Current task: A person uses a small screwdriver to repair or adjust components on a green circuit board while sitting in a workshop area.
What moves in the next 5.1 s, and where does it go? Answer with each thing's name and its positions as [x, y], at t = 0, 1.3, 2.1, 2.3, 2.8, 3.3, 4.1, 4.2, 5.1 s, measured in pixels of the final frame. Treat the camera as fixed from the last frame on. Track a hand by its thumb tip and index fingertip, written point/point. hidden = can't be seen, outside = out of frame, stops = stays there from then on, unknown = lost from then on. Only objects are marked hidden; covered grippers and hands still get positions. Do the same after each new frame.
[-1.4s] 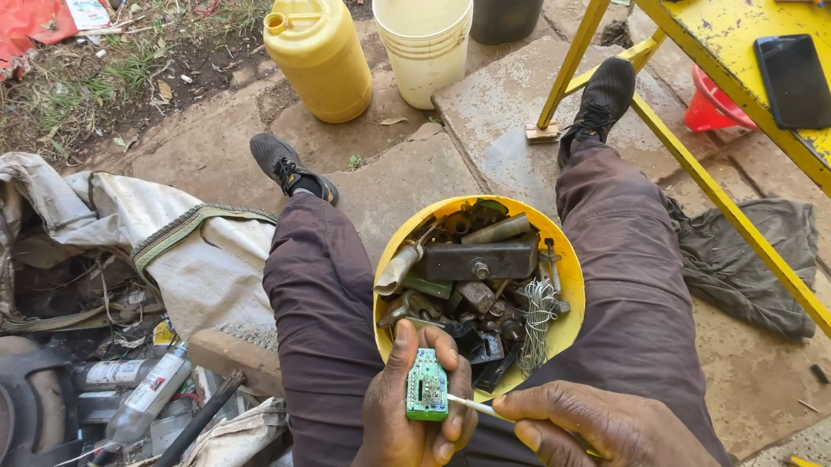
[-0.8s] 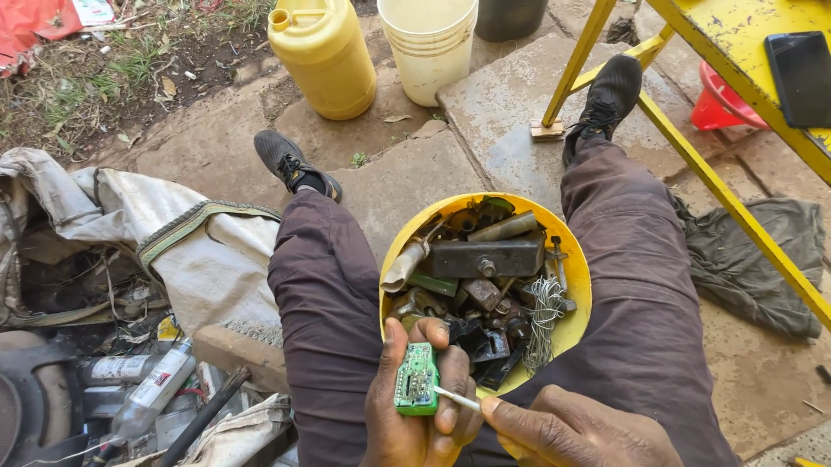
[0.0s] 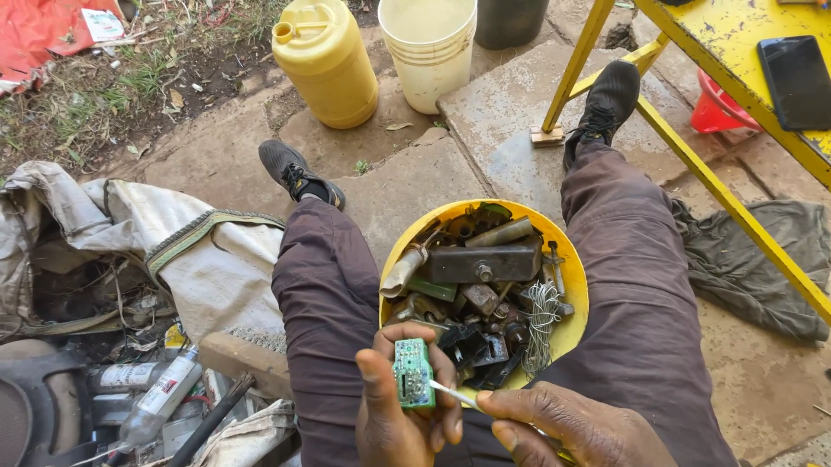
small green circuit board module: [413, 374] [417, 383] [412, 389] [417, 382] [427, 383] [423, 389] [431, 388] [434, 397] [434, 366]
small screwdriver: [500, 415] [479, 401] [482, 413] [505, 406] [505, 403] [484, 389] [479, 387] [480, 397] [514, 403]
left hand: [361, 354]/[433, 338] [373, 354]/[450, 368] [352, 345]/[447, 367] [357, 328]/[457, 366] [370, 326]/[470, 371] [383, 339]/[459, 379] [404, 341]/[459, 386] [411, 346]/[459, 393] [468, 374]/[467, 327]
right hand: [501, 432]/[480, 401] [502, 423]/[480, 395] [487, 427]/[470, 405] [504, 424]/[490, 396] [509, 412]/[490, 388] [496, 405]/[481, 386] [493, 409]/[480, 392] [500, 410]/[483, 398] [512, 410]/[501, 381]

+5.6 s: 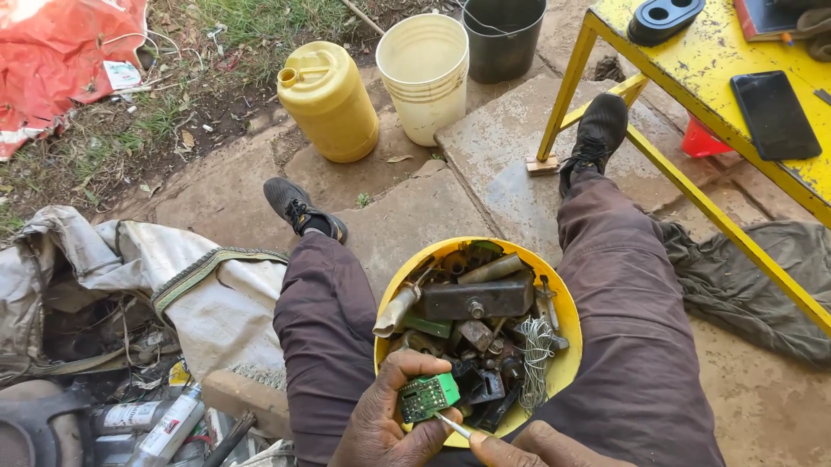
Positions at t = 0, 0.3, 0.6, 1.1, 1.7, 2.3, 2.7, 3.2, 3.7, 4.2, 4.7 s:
small green circuit board module: [428, 397] [434, 400] [430, 400] [426, 405] [428, 404] [436, 395] [443, 394] [450, 394] [448, 387] [443, 397] [443, 393]
small screwdriver: [471, 437] [478, 437] [499, 432] [498, 433] [501, 428] [503, 429] [516, 427] [491, 410] [509, 421] [513, 422] [509, 407]
left hand: [458, 412]/[446, 370] [464, 414]/[454, 364] [465, 410]/[452, 363] [459, 410]/[456, 375] [460, 407]/[453, 382] [471, 405]/[469, 375] [474, 403]/[473, 377] [479, 404]/[471, 377] [479, 389]/[469, 368] [485, 413]/[462, 388] [481, 417]/[479, 396]
right hand: outside/[486, 413] outside/[486, 417] [523, 456]/[498, 410] outside/[493, 410] [501, 447]/[481, 413] [507, 445]/[484, 408] [516, 443]/[498, 410] [519, 431]/[495, 403] [503, 429]/[485, 400] [515, 432]/[494, 404] [519, 408]/[491, 403]

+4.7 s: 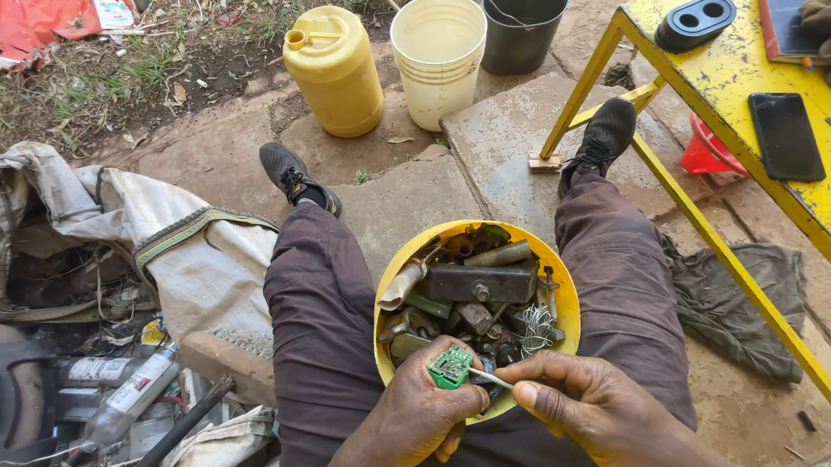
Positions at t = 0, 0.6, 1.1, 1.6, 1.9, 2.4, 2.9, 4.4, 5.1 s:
small green circuit board module: [449, 367] [460, 364] [459, 369] [475, 372] [471, 371] [472, 371] [475, 372] [478, 356] [478, 365]
small screwdriver: [512, 387] [522, 382] [567, 393] [549, 424] [542, 420] [531, 415] [544, 425] hidden [568, 408]
left hand: [486, 393]/[485, 374] [497, 385]/[481, 385] [502, 377]/[476, 371] [527, 384]/[471, 356] [517, 377]/[463, 348] [513, 370]/[461, 347] [523, 376]/[465, 347] [502, 383]/[476, 335] [517, 380]/[491, 335]
right hand: [523, 388]/[492, 382] [528, 380]/[499, 380] [581, 402]/[548, 388] [552, 437]/[517, 392] [547, 438]/[516, 393] [533, 434]/[504, 385] [541, 440]/[514, 396] unknown

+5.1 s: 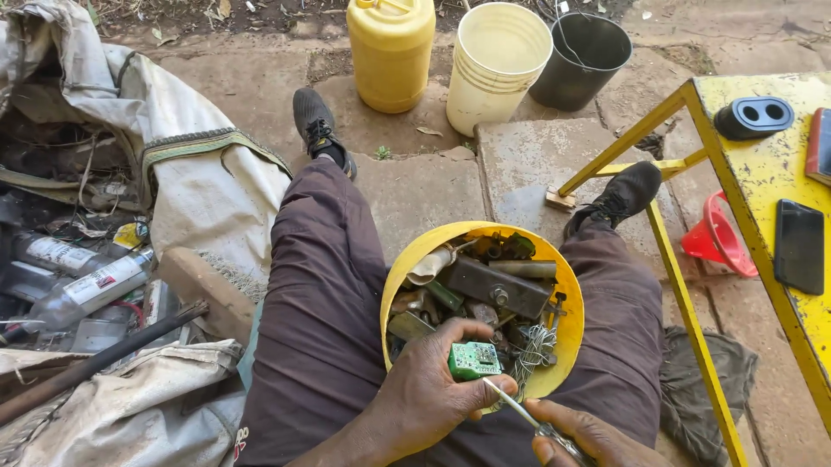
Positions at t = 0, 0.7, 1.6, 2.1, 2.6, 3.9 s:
small green circuit board module: [474, 361] [470, 360] [462, 351] [468, 363] [459, 360] [432, 377]
small screwdriver: [538, 427] [530, 419] [509, 398] [502, 395] [485, 391] [567, 420]
left hand: [511, 385]/[492, 337] [510, 384]/[493, 363] [502, 369]/[480, 349] [506, 388]/[492, 370] [495, 372]/[477, 358] [467, 393]/[452, 367]
right hand: [539, 444]/[530, 399] [528, 432]/[516, 388] [509, 412]/[494, 373] [518, 427]/[504, 379] [498, 416]/[492, 373] [582, 440]/[560, 401]

